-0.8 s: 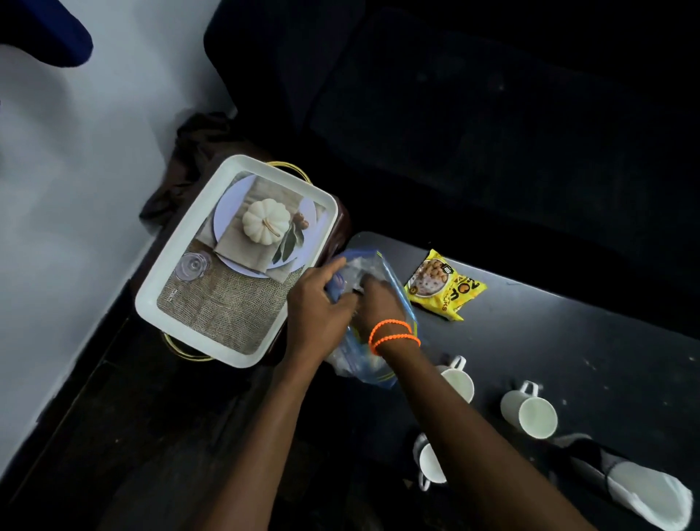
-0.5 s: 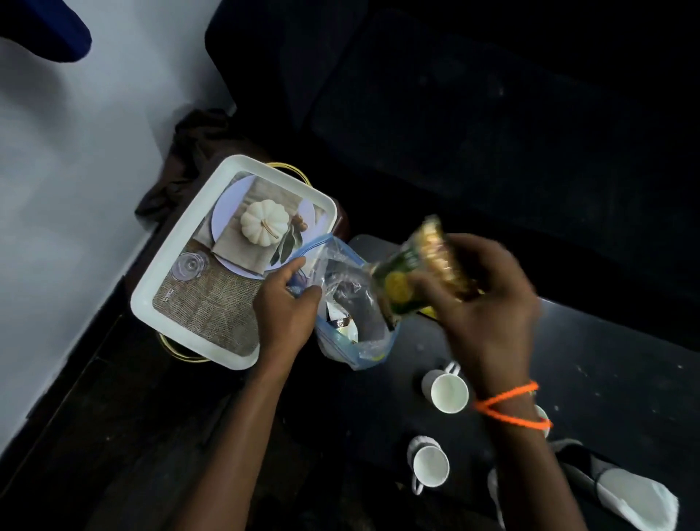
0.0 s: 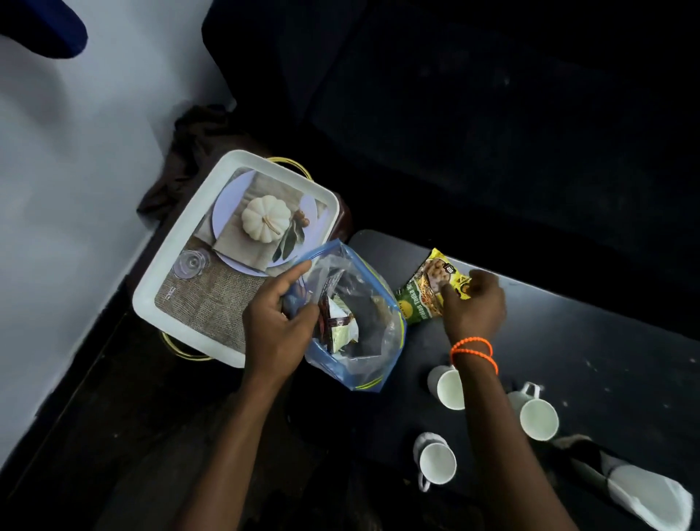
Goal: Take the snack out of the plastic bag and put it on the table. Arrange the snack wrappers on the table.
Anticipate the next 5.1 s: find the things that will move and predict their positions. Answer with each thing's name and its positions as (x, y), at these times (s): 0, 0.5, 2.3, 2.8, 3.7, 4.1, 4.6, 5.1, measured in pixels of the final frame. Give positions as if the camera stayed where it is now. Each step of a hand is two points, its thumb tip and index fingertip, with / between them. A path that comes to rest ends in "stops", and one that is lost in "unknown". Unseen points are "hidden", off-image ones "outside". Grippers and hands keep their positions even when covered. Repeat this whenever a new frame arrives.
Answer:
clear plastic bag with blue zip rim: (350, 317) (353, 311) (514, 282) outside outside outside hidden hidden
dark brown mixture snack packet: (337, 322) hidden (395, 344) stops
left hand: (311, 307)/(313, 263) (328, 319)/(325, 274) (478, 315)/(482, 290) outside outside outside (497, 283)/(506, 283) (436, 292)/(431, 287)
right hand: (444, 283)/(465, 277) (316, 311)/(337, 296) (540, 294)/(543, 276) outside outside outside (516, 319)/(533, 295) (468, 282)/(484, 284)

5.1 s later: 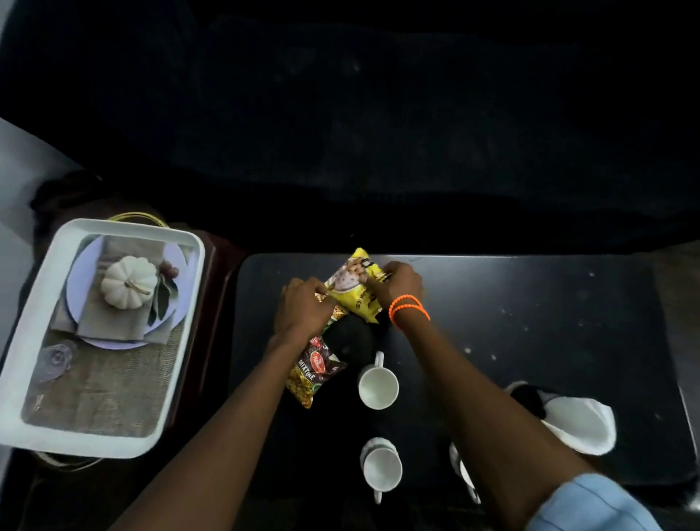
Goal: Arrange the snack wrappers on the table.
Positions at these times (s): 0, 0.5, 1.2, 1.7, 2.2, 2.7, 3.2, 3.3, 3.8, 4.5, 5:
yellow soya chunks packet: (357, 285) (408, 284) (405, 295) (406, 295) stops
green snack packet: (331, 311) (331, 311) (331, 311) (331, 311) (331, 311) (331, 311) (331, 311) (331, 311) (331, 311) (317, 307) (325, 299)
dark brown mixture snack packet: (312, 371) (312, 371) (312, 371) (312, 371) (302, 367) (502, 292) (489, 298) (491, 297) (497, 299) (487, 303) (487, 303)
left hand: (331, 298)/(327, 293) (410, 300)/(413, 272) (397, 319)/(410, 275) (352, 297)/(341, 273) (279, 354)/(280, 351) (413, 284)/(415, 281) (483, 313)/(489, 279) (485, 314)/(487, 278) (478, 311)/(480, 274) (317, 302)/(308, 294) (316, 315)/(316, 276)
right hand: (361, 276)/(381, 271) (428, 290)/(427, 271) (424, 315)/(413, 273) (395, 307)/(402, 275) (304, 361)/(311, 335) (498, 296)/(505, 299) (484, 323)/(490, 286) (489, 323)/(492, 284) (499, 316)/(505, 278) (316, 302)/(337, 291) (325, 319)/(331, 284)

